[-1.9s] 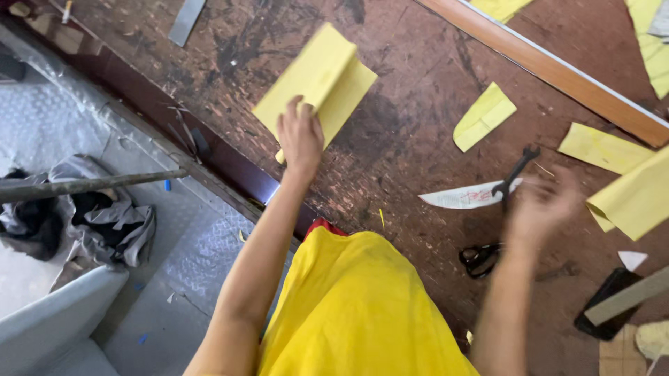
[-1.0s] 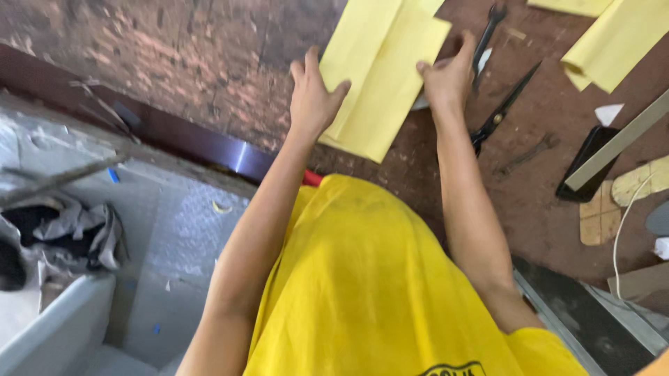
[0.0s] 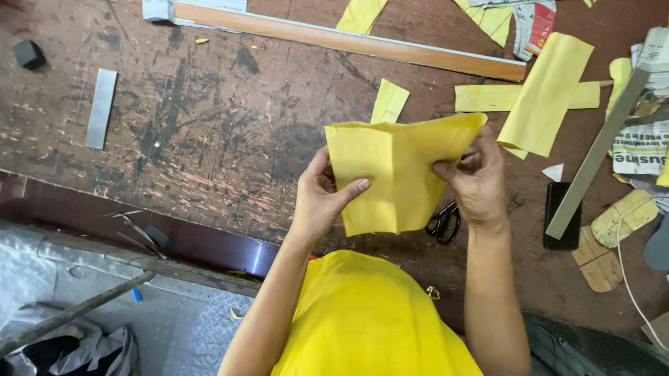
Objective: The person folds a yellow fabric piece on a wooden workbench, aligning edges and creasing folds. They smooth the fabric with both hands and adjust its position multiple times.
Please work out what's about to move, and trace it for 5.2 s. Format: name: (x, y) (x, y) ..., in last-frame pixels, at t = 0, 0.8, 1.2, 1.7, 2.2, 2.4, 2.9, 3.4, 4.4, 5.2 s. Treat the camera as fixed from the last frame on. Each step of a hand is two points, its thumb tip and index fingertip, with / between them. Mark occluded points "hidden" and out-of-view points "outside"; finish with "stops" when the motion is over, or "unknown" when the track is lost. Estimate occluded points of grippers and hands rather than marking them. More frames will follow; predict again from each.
yellow fabric piece with markings: (398, 170) (399, 179) (401, 172) (405, 171) (411, 201) (405, 187) (406, 192) (401, 174) (366, 175) (407, 199)
left hand: (367, 183)/(353, 146) (371, 185)/(363, 163) (362, 181)/(350, 157) (367, 187)/(353, 160) (370, 227)/(367, 211) (369, 223)/(363, 212) (360, 208)/(350, 200) (339, 186)/(327, 166) (291, 202)/(269, 202) (331, 149)/(319, 93)
right hand: (432, 166)/(452, 126) (426, 185)/(451, 126) (441, 166)/(453, 122) (449, 164)/(460, 131) (480, 195)/(479, 184) (479, 203)/(478, 191) (479, 197)/(480, 174) (444, 181)/(457, 133) (447, 213)/(448, 195) (449, 202)/(437, 189)

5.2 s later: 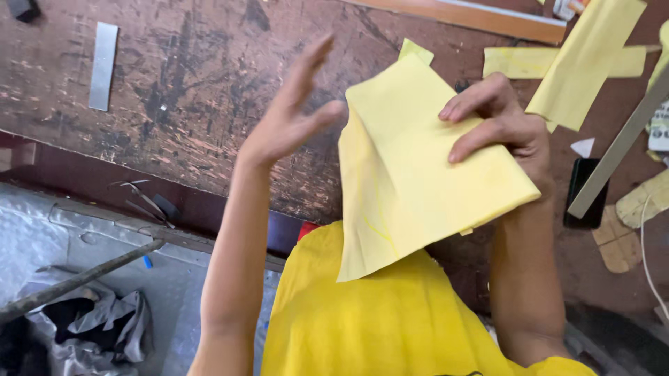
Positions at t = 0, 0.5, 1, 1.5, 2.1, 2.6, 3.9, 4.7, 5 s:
yellow fabric piece with markings: (423, 167) (412, 117) (412, 106) (401, 159) (399, 160) (400, 143) (370, 144) (350, 149) (354, 147)
left hand: (339, 109)/(328, 41) (363, 90)/(375, 38) (386, 105)/(407, 13) (365, 139)/(397, 57) (352, 149)/(365, 70) (348, 146)/(357, 74) (330, 155)/(317, 86) (313, 143)/(338, 104) (309, 156)/(309, 106)
right hand: (473, 172)/(459, 158) (560, 89)/(587, 40) (425, 107)/(437, 54) (417, 129)/(422, 97) (430, 149)/(445, 119) (434, 139)/(464, 83) (403, 137)/(414, 128) (437, 137)/(423, 122) (416, 138)/(407, 120)

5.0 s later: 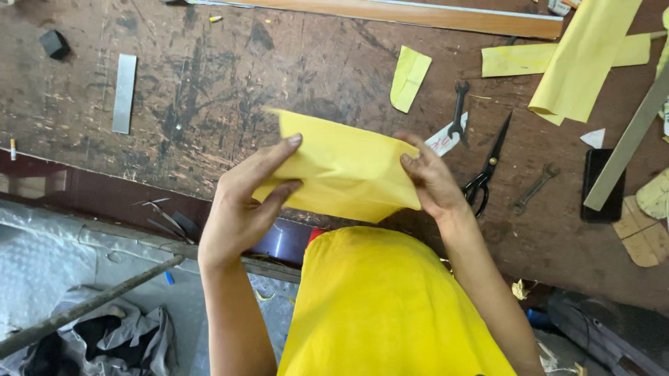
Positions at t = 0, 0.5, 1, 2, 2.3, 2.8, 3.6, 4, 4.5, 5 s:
yellow fabric piece with markings: (343, 167) (368, 146) (382, 153) (373, 194) (379, 185) (383, 190) (377, 190) (376, 195) (379, 191) (372, 177)
left hand: (296, 181)/(292, 135) (299, 166)/(288, 122) (310, 164)/(296, 128) (343, 192)/(342, 162) (331, 196)/(336, 150) (330, 195)/(331, 142) (337, 202)/(332, 172) (336, 193)/(325, 187) (336, 197)/(325, 193) (317, 159)/(316, 153)
right hand: (406, 152)/(396, 135) (433, 147)/(447, 94) (454, 150)/(489, 96) (418, 181)/(434, 153) (425, 174)/(440, 140) (429, 171)/(442, 134) (426, 148)/(446, 110) (432, 152)/(451, 141) (442, 141)/(441, 133) (426, 116)/(430, 112)

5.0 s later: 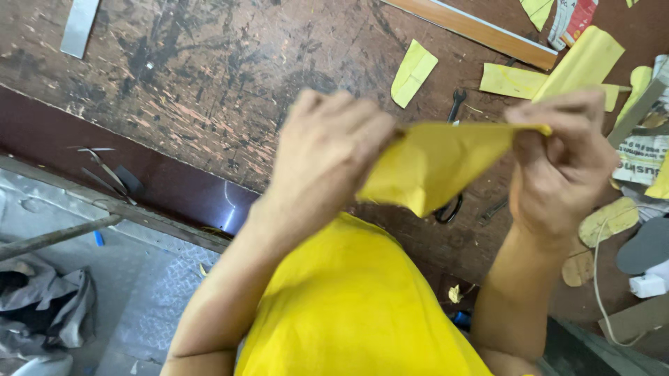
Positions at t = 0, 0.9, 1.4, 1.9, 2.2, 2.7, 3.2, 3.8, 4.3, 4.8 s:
yellow fabric piece with markings: (434, 162) (325, 107) (324, 107) (331, 108) (327, 106) (335, 106) (341, 92) (363, 104) (364, 136) (364, 136)
left hand: (386, 125)/(390, 119) (321, 171)/(322, 165) (359, 134)/(362, 108) (367, 129)/(374, 101) (364, 128)/(371, 101) (344, 112)/(358, 99) (297, 87)/(287, 73) (294, 113)/(284, 104) (288, 132)/(279, 118) (288, 126)/(283, 113)
right hand: (505, 115)/(516, 112) (364, 163)/(370, 158) (366, 162)/(372, 152) (368, 161)/(374, 133) (370, 116)/(374, 90) (369, 96)/(387, 77) (377, 85)/(387, 79) (434, 132)/(442, 124) (436, 143)/(445, 141) (444, 141)/(448, 139)

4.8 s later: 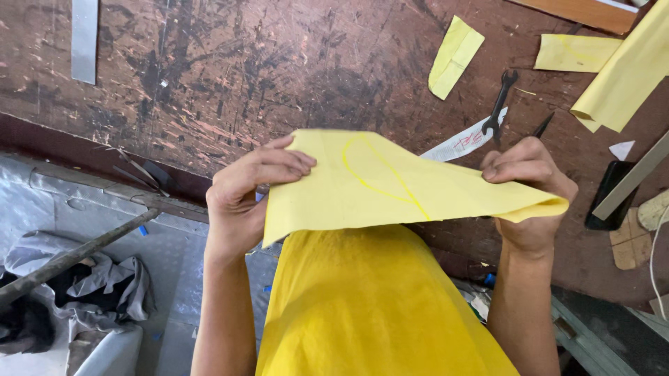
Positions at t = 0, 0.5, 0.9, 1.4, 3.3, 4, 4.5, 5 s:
yellow fabric piece with markings: (392, 186) (352, 128) (359, 111) (360, 108) (355, 116) (358, 109) (355, 110) (357, 98)
left hand: (305, 186)/(298, 176) (290, 115)/(268, 78) (326, 101)/(331, 75) (382, 120)/(377, 90) (358, 150)/(370, 88) (360, 156)/(374, 88) (358, 145)/(370, 79) (358, 155)/(374, 83)
right hand: (486, 179)/(492, 173) (409, 108)/(416, 91) (405, 92)/(415, 82) (401, 94)/(418, 51) (398, 121)/(416, 84) (406, 133)/(419, 69) (400, 166)/(415, 98) (397, 154)/(413, 92)

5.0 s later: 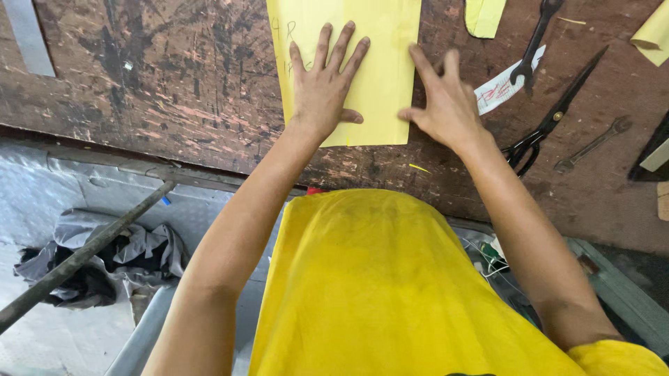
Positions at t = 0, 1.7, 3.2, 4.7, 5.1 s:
yellow fabric piece with markings: (347, 63) (357, 77) (354, 56) (410, 137) (365, 95)
left hand: (356, 128)/(365, 42) (407, 131)/(415, 70) (402, 135)/(398, 69) (321, 155)/(317, 156) (301, 134)/(309, 126)
right hand: (399, 123)/(412, 47) (412, 102)/(433, 47) (423, 31)/outside (492, 212)/(487, 206) (441, 143)/(428, 133)

